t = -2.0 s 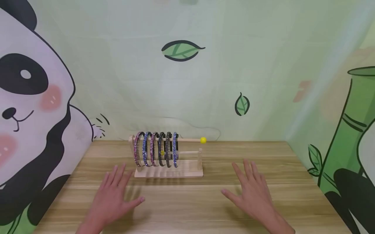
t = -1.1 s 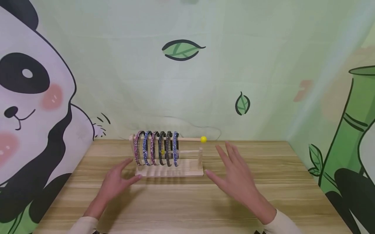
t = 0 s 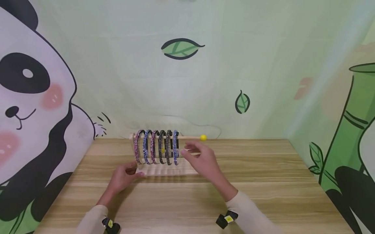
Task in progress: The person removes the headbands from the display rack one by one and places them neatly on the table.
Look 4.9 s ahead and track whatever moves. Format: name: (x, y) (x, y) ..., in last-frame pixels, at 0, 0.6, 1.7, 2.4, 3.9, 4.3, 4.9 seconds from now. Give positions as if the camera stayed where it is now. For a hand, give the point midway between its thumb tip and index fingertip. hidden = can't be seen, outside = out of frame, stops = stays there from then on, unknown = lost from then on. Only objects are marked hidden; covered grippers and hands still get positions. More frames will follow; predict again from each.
blue rhinestone headband: (176, 147) (176, 147) (177, 146) (181, 139) (200, 130) (211, 128) (234, 127)
right hand: (181, 144) (175, 144) (175, 145) (180, 139) (198, 129) (207, 127) (224, 126)

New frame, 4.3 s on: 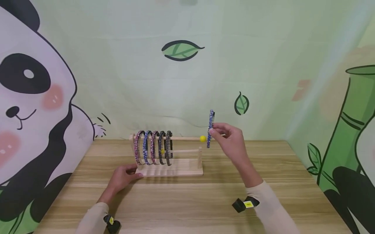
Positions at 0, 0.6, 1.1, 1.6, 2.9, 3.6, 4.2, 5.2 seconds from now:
blue rhinestone headband: (210, 129) (233, 128) (251, 133) (264, 139) (285, 154) (283, 157) (281, 158) (281, 159)
right hand: (206, 128) (224, 126) (239, 128) (249, 132) (266, 145) (264, 148) stops

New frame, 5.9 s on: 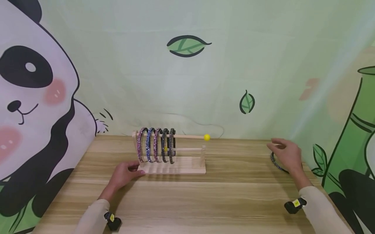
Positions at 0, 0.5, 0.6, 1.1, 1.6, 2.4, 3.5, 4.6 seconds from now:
dark gray-brown rhinestone headband: (172, 146) (172, 146) (172, 146) (172, 146) (172, 146) (172, 146) (172, 145) (177, 138)
right hand: (261, 139) (248, 135) (244, 135) (224, 142) (206, 144) (176, 144) (170, 145) (175, 138)

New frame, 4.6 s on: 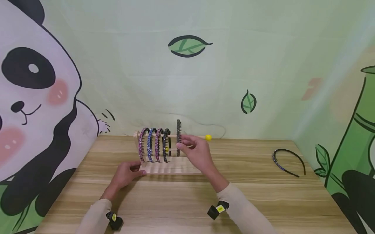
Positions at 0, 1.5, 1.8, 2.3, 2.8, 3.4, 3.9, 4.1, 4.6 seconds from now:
dark gray-brown rhinestone headband: (179, 138) (204, 129) (211, 129) (226, 129) (243, 133) (253, 140) (256, 146) (257, 148) (257, 152)
right hand: (177, 139) (200, 129) (206, 129) (217, 129) (230, 130) (236, 134) (239, 138) (239, 139) (239, 142)

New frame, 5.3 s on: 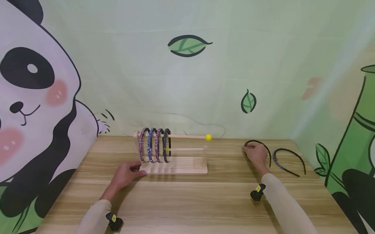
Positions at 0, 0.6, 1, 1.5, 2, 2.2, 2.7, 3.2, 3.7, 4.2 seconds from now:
right hand: (238, 144) (237, 147) (240, 143) (241, 134) (234, 129) (228, 130) (206, 135) (185, 143) (171, 145) (165, 146)

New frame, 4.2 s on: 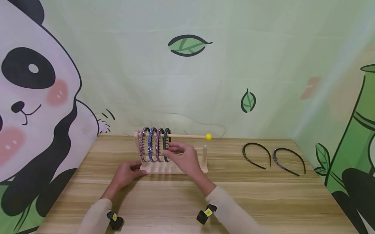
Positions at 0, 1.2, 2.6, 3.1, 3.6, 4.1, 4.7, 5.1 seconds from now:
black rhinestone headband: (166, 145) (169, 143) (183, 129) (197, 127) (208, 126) (221, 130) (227, 136) (224, 142)
right hand: (165, 146) (168, 144) (183, 134) (196, 131) (205, 129) (213, 130) (214, 133) (211, 137)

